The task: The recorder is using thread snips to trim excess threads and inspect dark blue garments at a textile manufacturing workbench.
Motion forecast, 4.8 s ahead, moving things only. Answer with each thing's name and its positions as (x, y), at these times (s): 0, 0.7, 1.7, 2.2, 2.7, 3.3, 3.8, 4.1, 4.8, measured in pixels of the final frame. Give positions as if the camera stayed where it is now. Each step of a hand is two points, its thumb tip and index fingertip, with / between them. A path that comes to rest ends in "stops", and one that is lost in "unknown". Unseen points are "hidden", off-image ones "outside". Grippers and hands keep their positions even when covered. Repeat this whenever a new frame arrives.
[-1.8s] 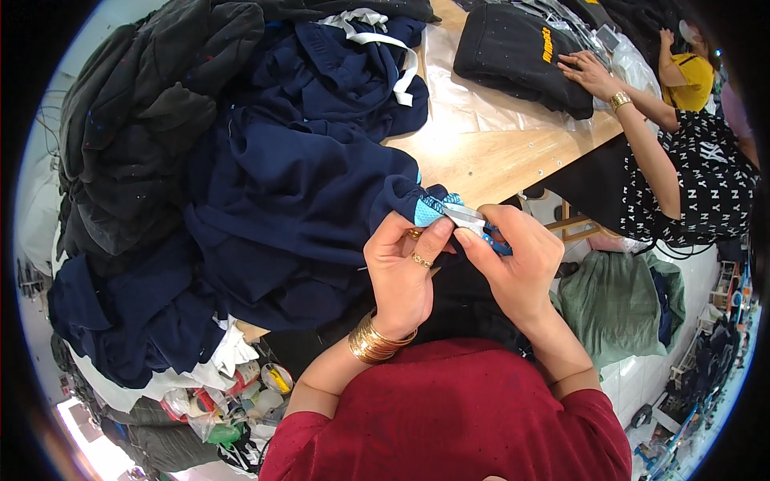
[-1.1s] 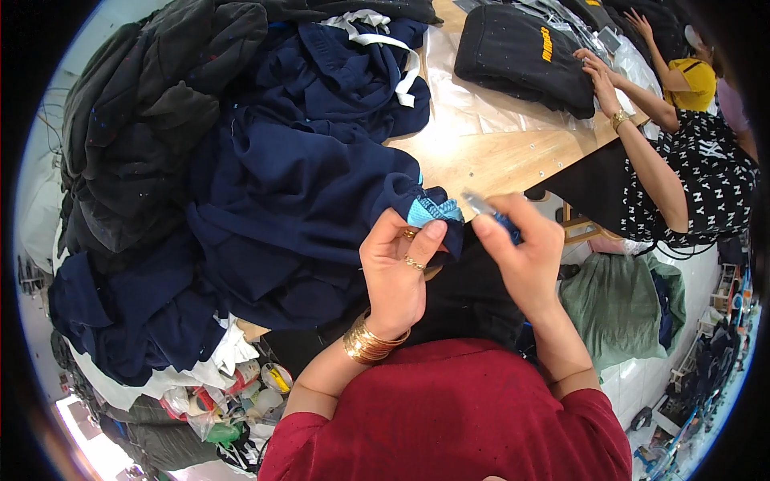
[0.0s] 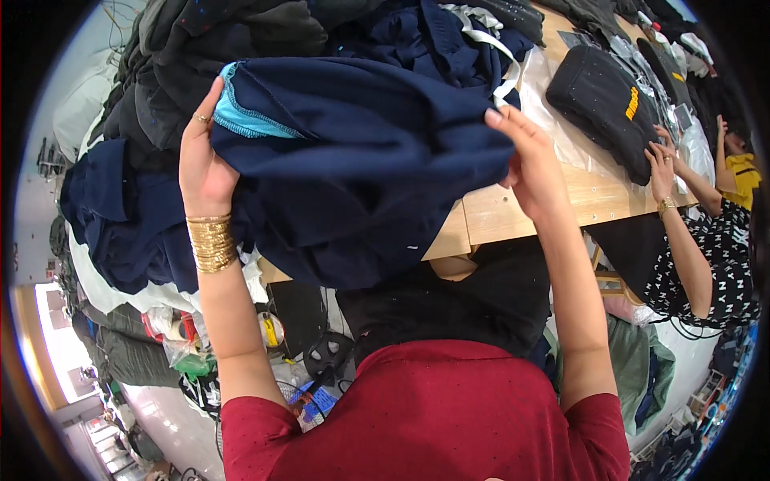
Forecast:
navy shorts with light blue trim: (355, 156) (370, 176) (366, 172) (362, 172) stops
blue-handled thread snips: hidden hidden (530, 187) (500, 235) (493, 211) (487, 211) (490, 207) (490, 213) (484, 216)
left hand: (211, 92)/(234, 74) (249, 99)/(249, 83) (413, 202)/(415, 183) (416, 207)/(417, 183) (412, 209)/(412, 190) (415, 212)/(416, 185) (417, 210)/(418, 184) (417, 209)/(419, 183) (427, 210)/(426, 186)
right hand: (489, 112)/(495, 136) (489, 108)/(485, 128) (534, 193)/(540, 178) (513, 202)/(513, 193) (479, 224)/(482, 203) (464, 221)/(481, 205) (463, 218)/(478, 196) (465, 224)/(484, 201) (462, 225)/(483, 209)

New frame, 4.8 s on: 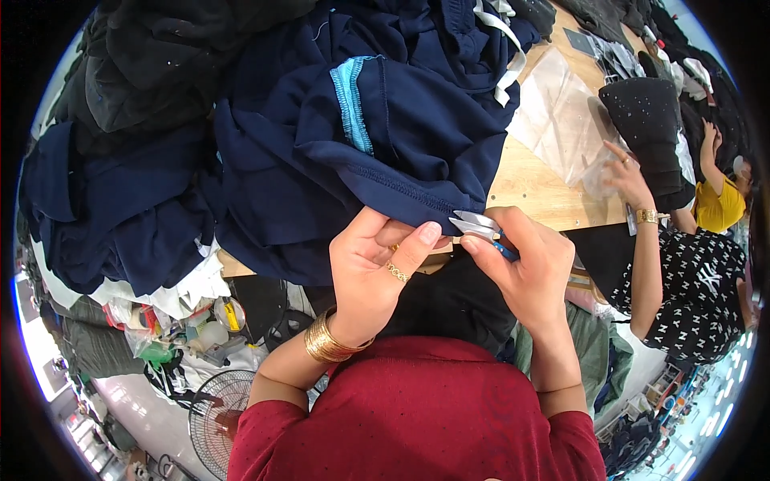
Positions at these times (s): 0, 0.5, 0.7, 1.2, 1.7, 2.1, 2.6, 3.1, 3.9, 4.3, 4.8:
navy shorts with light blue trim: (349, 166) (348, 167) (348, 167) (351, 166) (366, 176) (347, 196) (343, 199) (339, 201) (306, 186) (310, 182) (315, 181)
blue-handled thread snips: (488, 233) (498, 236) (491, 234) (498, 221) (496, 148) (494, 119) (501, 120) (511, 133) (442, 247) (431, 242) (432, 237)
left hand: (429, 227)/(428, 195) (424, 227)/(425, 192) (426, 231)/(427, 194) (431, 226)/(428, 195) (405, 190)/(406, 125) (294, 185)/(306, 216) (291, 214)/(285, 210) (275, 230)/(288, 225) (346, 223)/(359, 227) stops
right hand: (463, 241)/(487, 224) (470, 244)/(496, 230) (465, 243)/(492, 227) (470, 238)/(494, 220) (454, 179)/(446, 162) (455, 149)/(450, 143) (466, 142)/(459, 140) (479, 155)/(469, 144) (409, 272)/(431, 226) (405, 258)/(427, 224) (414, 251)/(436, 220)

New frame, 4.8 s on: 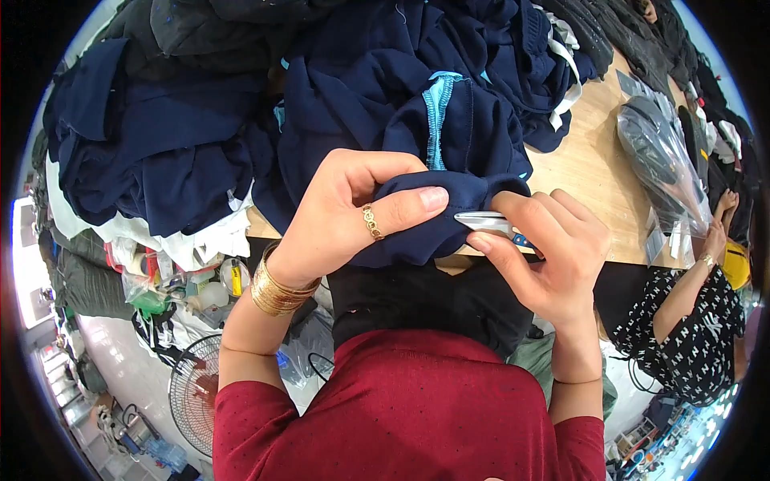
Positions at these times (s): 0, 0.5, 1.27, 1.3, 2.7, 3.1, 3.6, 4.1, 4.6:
navy shorts with light blue trim: (409, 147) (408, 145) (405, 146) (405, 146) (428, 164) (434, 160) (433, 171) (422, 189) (435, 193)
blue-handled thread snips: (498, 227) (505, 222) (550, 215) (535, 225) (593, 154) (589, 160) (538, 217) (540, 271) (523, 99)
left hand: (439, 194)/(437, 204) (440, 195)/(441, 202) (444, 205)/(444, 199) (446, 203)/(447, 193) (341, 167)/(355, 150) (358, 170)/(357, 133) (303, 133)/(312, 103) (303, 267)/(300, 252) (418, 69)/(428, 38)
right hand: (478, 237)/(505, 213) (477, 231)/(504, 208) (487, 238)/(504, 190) (476, 240)/(491, 200) (572, 146)/(566, 151) (571, 144)/(572, 145) (518, 220)/(523, 205) (525, 273)/(525, 267) (501, 111)/(506, 99)

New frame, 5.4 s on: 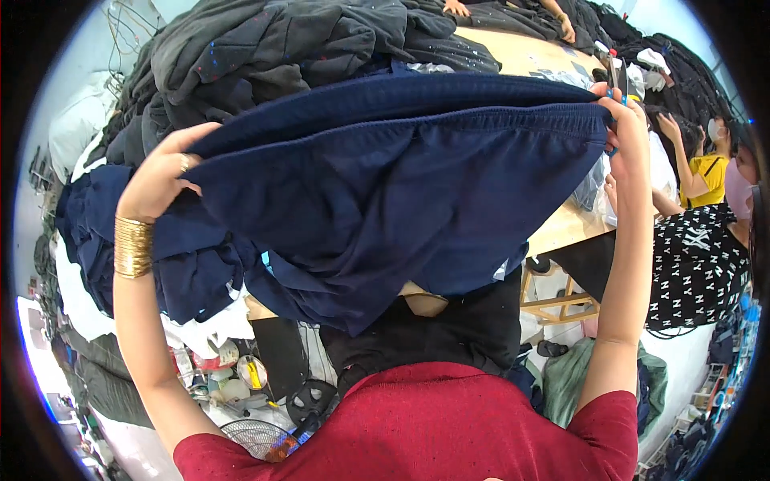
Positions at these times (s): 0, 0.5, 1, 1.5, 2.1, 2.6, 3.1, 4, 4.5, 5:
navy shorts with light blue trim: (391, 192) (372, 186) (375, 238) (368, 242) (369, 233) (359, 235) (349, 233) (356, 228) (371, 245) (362, 239)
blue-handled thread snips: (616, 89) (611, 58) (443, 171) (420, 214) (425, 206) (403, 201) (392, 201) (433, 188) (423, 207) (412, 216)
left hand: (198, 160)/(218, 130) (170, 144)/(181, 135) (357, 204)/(364, 197) (365, 203)/(361, 201) (353, 190)/(356, 194) (356, 190)/(360, 192) (340, 181)/(342, 180) (307, 199)/(298, 190) (369, 207)/(359, 194) (376, 195)/(365, 184)
right hand: (600, 97)/(595, 89) (582, 68)/(574, 61) (426, 171)/(426, 165) (407, 216)/(404, 212) (413, 213)/(421, 193) (393, 206)/(409, 194) (383, 206)/(399, 196) (422, 193)/(433, 188) (411, 213)/(420, 204) (405, 222)/(415, 211)

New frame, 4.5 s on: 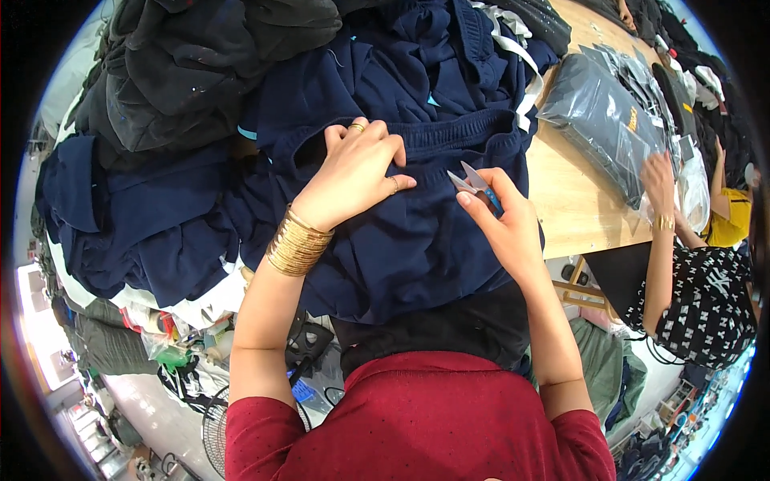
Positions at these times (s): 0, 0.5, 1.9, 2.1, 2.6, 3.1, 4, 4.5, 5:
navy shorts with light blue trim: (403, 222) (398, 225) (402, 227) (401, 226) (417, 228) (427, 242) (410, 222) (415, 224) (426, 223)
blue-handled thread snips: (478, 190) (467, 204) (489, 217) (551, 208) (532, 171) (545, 183) (527, 268) stops
left hand: (406, 175)/(395, 157) (425, 172)/(410, 153) (430, 177)/(415, 158) (419, 179)/(407, 154) (379, 177)/(376, 148) (394, 231)/(411, 171) (482, 236)/(487, 219) (490, 244)/(469, 191) (497, 252)/(467, 178)
right hand: (462, 196)/(474, 183) (458, 212)/(471, 197) (450, 198)/(454, 194) (528, 196)/(520, 215) (509, 214)/(499, 189) (515, 218)/(528, 211) (503, 278)/(527, 258) stops

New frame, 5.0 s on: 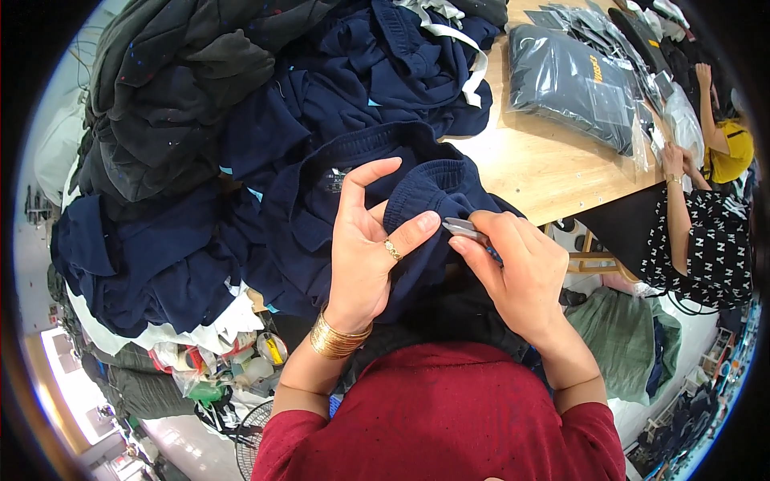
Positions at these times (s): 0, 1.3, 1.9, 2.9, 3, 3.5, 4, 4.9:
navy shorts with light blue trim: (367, 210) (336, 232) (320, 228) (305, 235) (306, 235) (307, 233) (307, 232) (317, 229)
blue-handled thread snips: (473, 232) (430, 219) (458, 216) (409, 228) (408, 227) (412, 227) (413, 222) (422, 228)
left hand: (434, 221)/(396, 161) (312, 261)/(308, 237) (326, 217)/(330, 204) (337, 234)/(331, 210) (342, 235)/(327, 215) (348, 236)/(324, 228) (346, 236)/(326, 226) (357, 237)/(337, 212)
right hand: (456, 242)/(476, 222) (429, 208)/(411, 192) (426, 216)/(412, 198) (390, 239)/(406, 216) (391, 238)/(408, 215) (399, 237)/(412, 215) (404, 234)/(415, 211) (403, 237)/(421, 214)

